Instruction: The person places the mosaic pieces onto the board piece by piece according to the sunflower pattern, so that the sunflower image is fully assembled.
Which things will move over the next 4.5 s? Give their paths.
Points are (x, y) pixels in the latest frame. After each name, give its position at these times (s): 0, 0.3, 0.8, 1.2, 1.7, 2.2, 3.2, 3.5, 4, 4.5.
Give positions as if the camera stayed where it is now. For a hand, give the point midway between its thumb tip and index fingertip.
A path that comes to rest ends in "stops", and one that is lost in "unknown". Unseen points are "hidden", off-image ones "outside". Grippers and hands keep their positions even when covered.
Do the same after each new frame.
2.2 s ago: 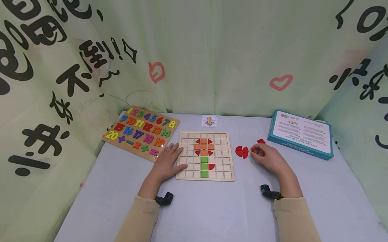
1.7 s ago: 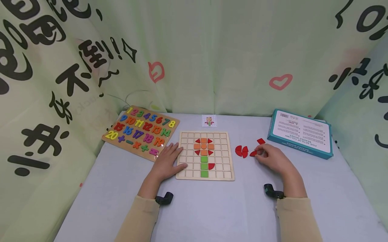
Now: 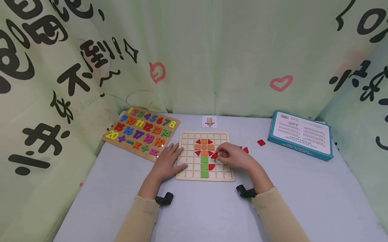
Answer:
right hand: (222, 156) (219, 158) (218, 160) (218, 160) (218, 160) (225, 152) (252, 149) stops

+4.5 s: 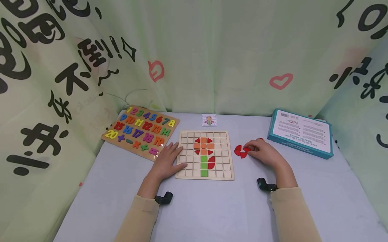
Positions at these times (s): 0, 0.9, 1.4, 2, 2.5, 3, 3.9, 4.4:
red quarter-circle mosaic piece: (246, 149) (247, 148) (242, 147) (226, 153) (220, 156) (218, 158) stops
right hand: (250, 150) (250, 149) (245, 148) (230, 153) (223, 157) (222, 159) (230, 153) (248, 152)

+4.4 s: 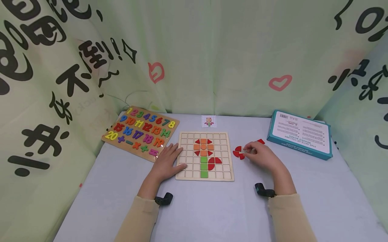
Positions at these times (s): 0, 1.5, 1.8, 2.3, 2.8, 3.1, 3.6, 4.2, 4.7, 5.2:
red quarter-circle mosaic piece: (242, 157) (245, 153) (246, 151) (245, 152) (245, 153) (245, 153) (245, 154) (244, 153) (229, 152) (209, 159)
right hand: (247, 153) (246, 154) (246, 153) (247, 152) (247, 152) (249, 154) (250, 154) (249, 154) (234, 153) (215, 160)

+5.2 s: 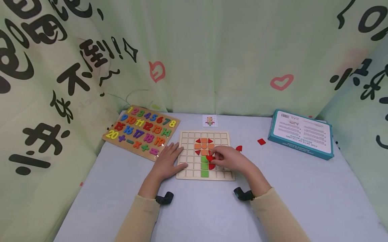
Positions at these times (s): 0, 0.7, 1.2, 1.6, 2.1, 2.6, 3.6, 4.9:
red quarter-circle mosaic piece: (210, 158) (198, 164) stops
right hand: (216, 159) (204, 165) (203, 166) (203, 166) (213, 158) (234, 152) (239, 153) (241, 152)

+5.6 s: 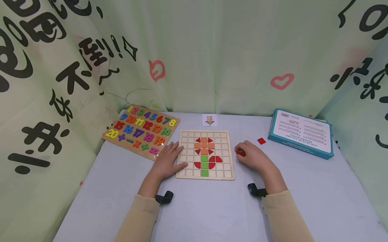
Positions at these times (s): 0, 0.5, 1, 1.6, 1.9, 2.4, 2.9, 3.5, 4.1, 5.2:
red quarter-circle mosaic piece: (240, 153) (240, 151) (238, 153) (238, 153) (238, 152) (228, 151) (212, 152) (200, 156) (197, 157) (197, 159)
right hand: (240, 153) (241, 150) (242, 151) (240, 153) (239, 153) (229, 152) (215, 154) (203, 157) stops

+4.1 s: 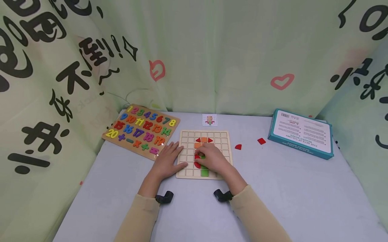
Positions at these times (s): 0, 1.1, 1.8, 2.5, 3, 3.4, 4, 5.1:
right hand: (200, 157) (201, 157) (222, 143) (244, 146) (242, 147) (242, 147) (246, 143) (243, 150)

